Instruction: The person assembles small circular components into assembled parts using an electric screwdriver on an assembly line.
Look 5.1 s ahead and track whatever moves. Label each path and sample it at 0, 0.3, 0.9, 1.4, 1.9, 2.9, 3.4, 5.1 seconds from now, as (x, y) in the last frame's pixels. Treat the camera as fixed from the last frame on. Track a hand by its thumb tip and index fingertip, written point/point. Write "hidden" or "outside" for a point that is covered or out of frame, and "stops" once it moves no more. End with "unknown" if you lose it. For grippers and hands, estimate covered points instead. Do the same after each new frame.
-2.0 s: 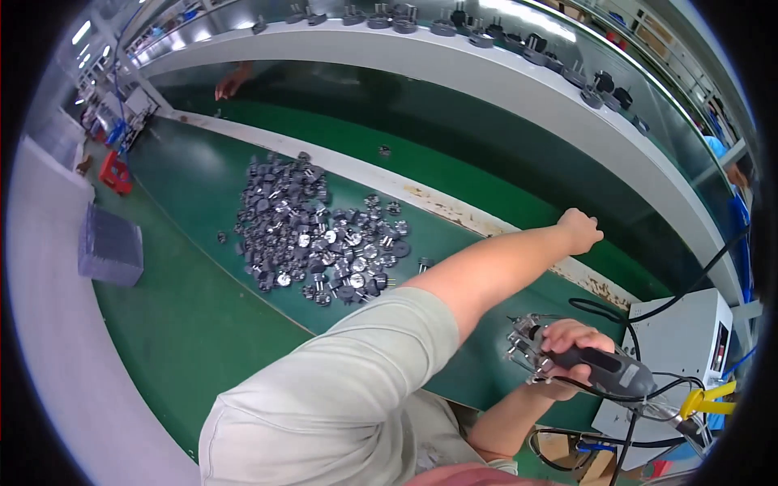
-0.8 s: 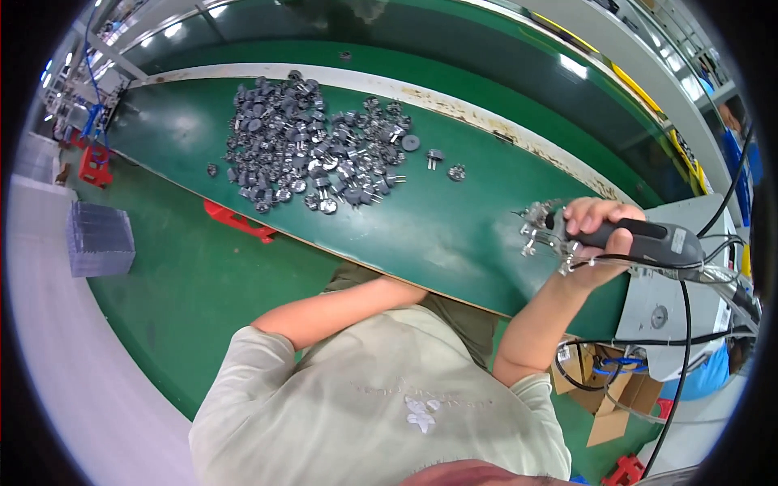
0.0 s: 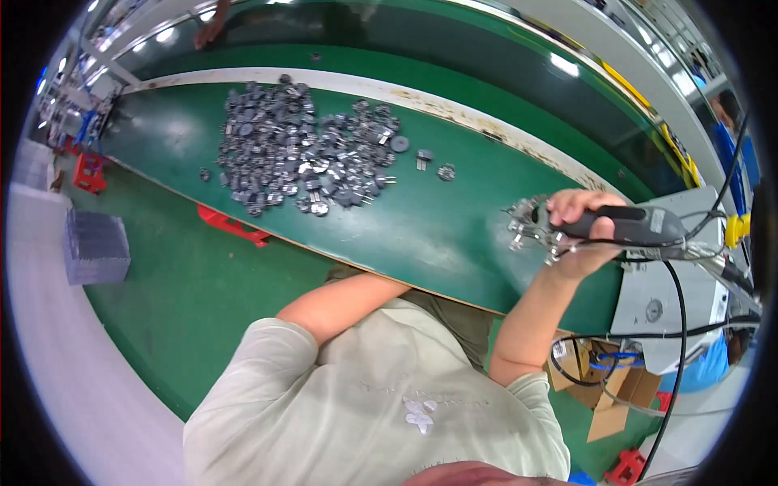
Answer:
gray electric screwdriver: (617, 225) (615, 234) (631, 232) (625, 231) (619, 234) (608, 224) (607, 199) (601, 216)
round dark plug component: hidden hidden (468, 224) (485, 204) (481, 206) (484, 217) (485, 215) hidden
left hand: (441, 258)/(445, 245) (432, 257)/(436, 243) (463, 241)/(473, 221) (476, 216)/(487, 193) (468, 214)/(482, 196) (472, 224)/(479, 210) (475, 223)/(482, 210) unknown
right hand: (604, 227)/(593, 203) (610, 235)/(598, 211) (620, 233)/(617, 206) (607, 241)/(599, 211) (597, 238)/(592, 218) (594, 228)/(586, 210) (557, 180)/(568, 189) (583, 230)/(580, 211)

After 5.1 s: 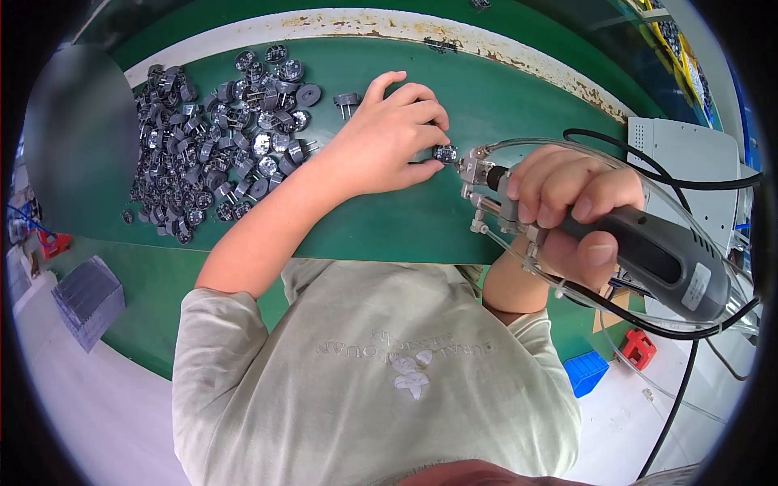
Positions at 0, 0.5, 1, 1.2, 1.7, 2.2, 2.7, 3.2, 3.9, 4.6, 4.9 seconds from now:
gray electric screwdriver: (622, 241) (617, 240) (593, 207) (613, 242) (624, 229) (624, 230) (648, 247) (634, 228) (622, 232) (635, 268) (635, 261)
round dark plug component: hidden hidden hidden (444, 152) outside hidden hidden hidden hidden hidden hidden
round dark plug component: (480, 4) (480, 4) (480, 4) (480, 4) (480, 4) (466, 78) (446, 161) (450, 162) (439, 158) (445, 161) (448, 162)
right hand: (591, 267)/(591, 211) (576, 268)/(580, 209) (489, 183)/(518, 175) (552, 249)/(571, 203) (560, 243)/(580, 188) (599, 242)/(599, 194) (636, 281)/(624, 209) (612, 243)/(600, 196) (600, 252)/(590, 196) (630, 326)/(630, 241) (631, 319)/(628, 234)

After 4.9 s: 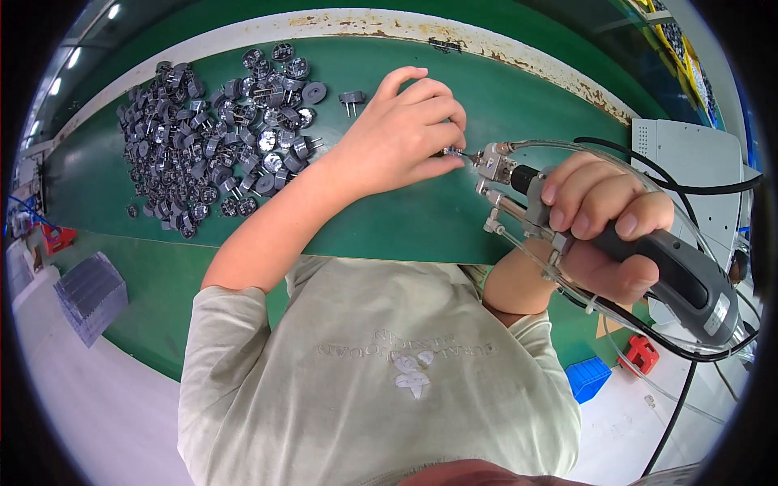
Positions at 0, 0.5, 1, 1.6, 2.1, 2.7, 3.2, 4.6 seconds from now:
gray electric screwdriver: (639, 253) (641, 259) (640, 222) (636, 209) (621, 208) (628, 204) (623, 194) (621, 230)
round dark plug component: (451, 151) (451, 150) (450, 150) (437, 142) (430, 140) (446, 149) stops
right hand: (637, 313)/(632, 226) (638, 322)/(635, 233) (628, 242)/(614, 188) (617, 222)/(600, 175) (593, 228)/(588, 182) (598, 211)/(589, 174) (569, 171)/(574, 161) (591, 245)/(581, 201)

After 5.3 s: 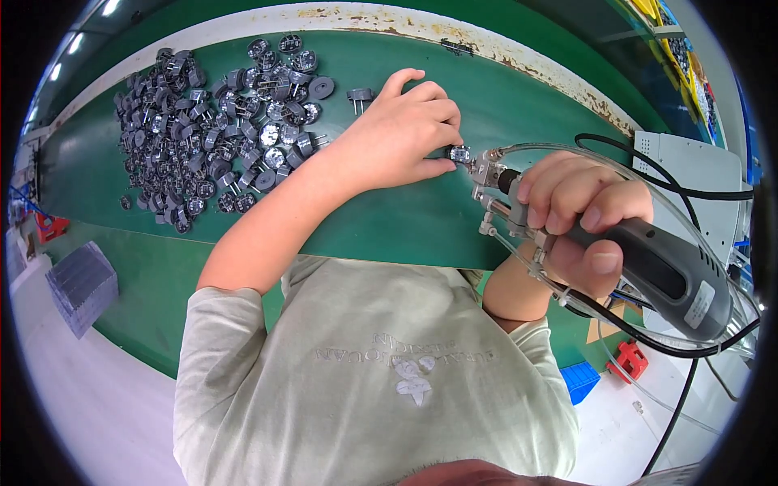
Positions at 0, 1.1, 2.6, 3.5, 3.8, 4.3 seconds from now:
gray electric screwdriver: (630, 253) (629, 242) (654, 253) (659, 262) (654, 259) (649, 258)
round dark plug component: hidden (457, 158) outside outside hidden hidden
round dark plug component: hidden hidden (472, 84) (443, 151) (458, 157) (454, 160)
right hand: (585, 276)/(598, 218) (567, 264)/(571, 204) (627, 275)/(634, 205) (638, 288)/(642, 212) (634, 279)/(624, 215) (625, 282)/(636, 227)

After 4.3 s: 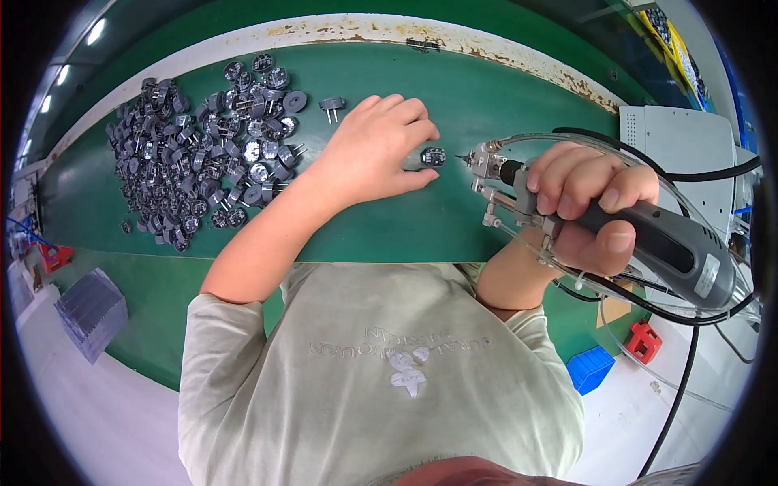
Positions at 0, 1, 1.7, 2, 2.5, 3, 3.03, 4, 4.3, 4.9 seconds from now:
gray electric screwdriver: (632, 232) (614, 214) (636, 255) (613, 223) (606, 222) (596, 224) (597, 224) (602, 223) (601, 219) (583, 221)
right hand: (607, 259)/(615, 201) (573, 225)/(580, 183) (627, 294)/(620, 220) (591, 252)/(588, 195) (562, 253)/(572, 194) (560, 262)/(573, 196) (557, 263)/(572, 197) (577, 256)/(575, 201) (563, 251)/(575, 196) (492, 237)/(522, 195)

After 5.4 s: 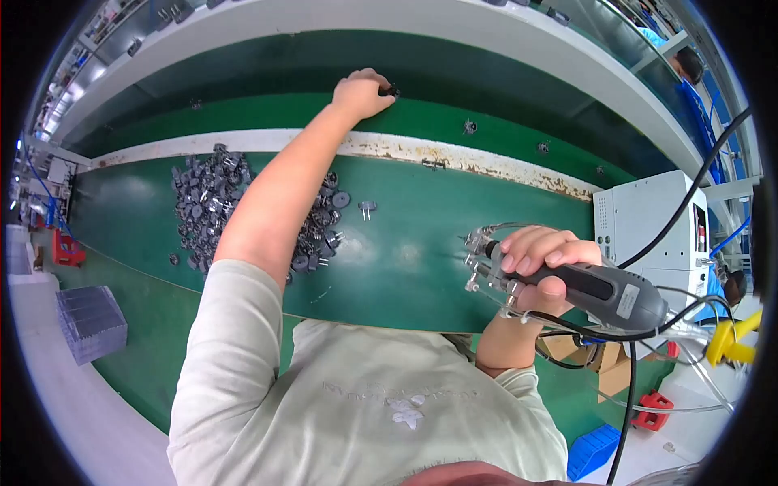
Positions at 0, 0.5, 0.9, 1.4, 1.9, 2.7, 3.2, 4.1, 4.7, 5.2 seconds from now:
gray electric screwdriver: (583, 283) (571, 266) (591, 260) (562, 239) (551, 228) (567, 254) (546, 235) (529, 235) (570, 247) (569, 228)
round dark plug component: (469, 126) (452, 175) (436, 218) (431, 218) (428, 210) (427, 217) (426, 211) (420, 211) (369, 99) (375, 97)
round dark plug component: (543, 148) (543, 148) (543, 148) (543, 148) (543, 148) (543, 148) (543, 148) (543, 148) (543, 148) (441, 209)
left hand: (391, 98)/(385, 87) (462, 131)/(452, 112) (436, 218)/(450, 196) (429, 240)/(435, 220) (431, 238)/(435, 220) (431, 239)/(437, 219) (429, 237)/(438, 218) (430, 238)/(436, 222) (374, 105)/(376, 77) (436, 223)/(443, 203)
right hand: (539, 303)/(553, 256) (545, 276)/(545, 244) (554, 251)/(561, 235) (517, 232)/(537, 226) (523, 229)/(526, 219) (543, 261)/(546, 236) (521, 244)/(525, 228) (457, 232)/(478, 224) (537, 252)/(545, 230) (538, 232)/(544, 219)

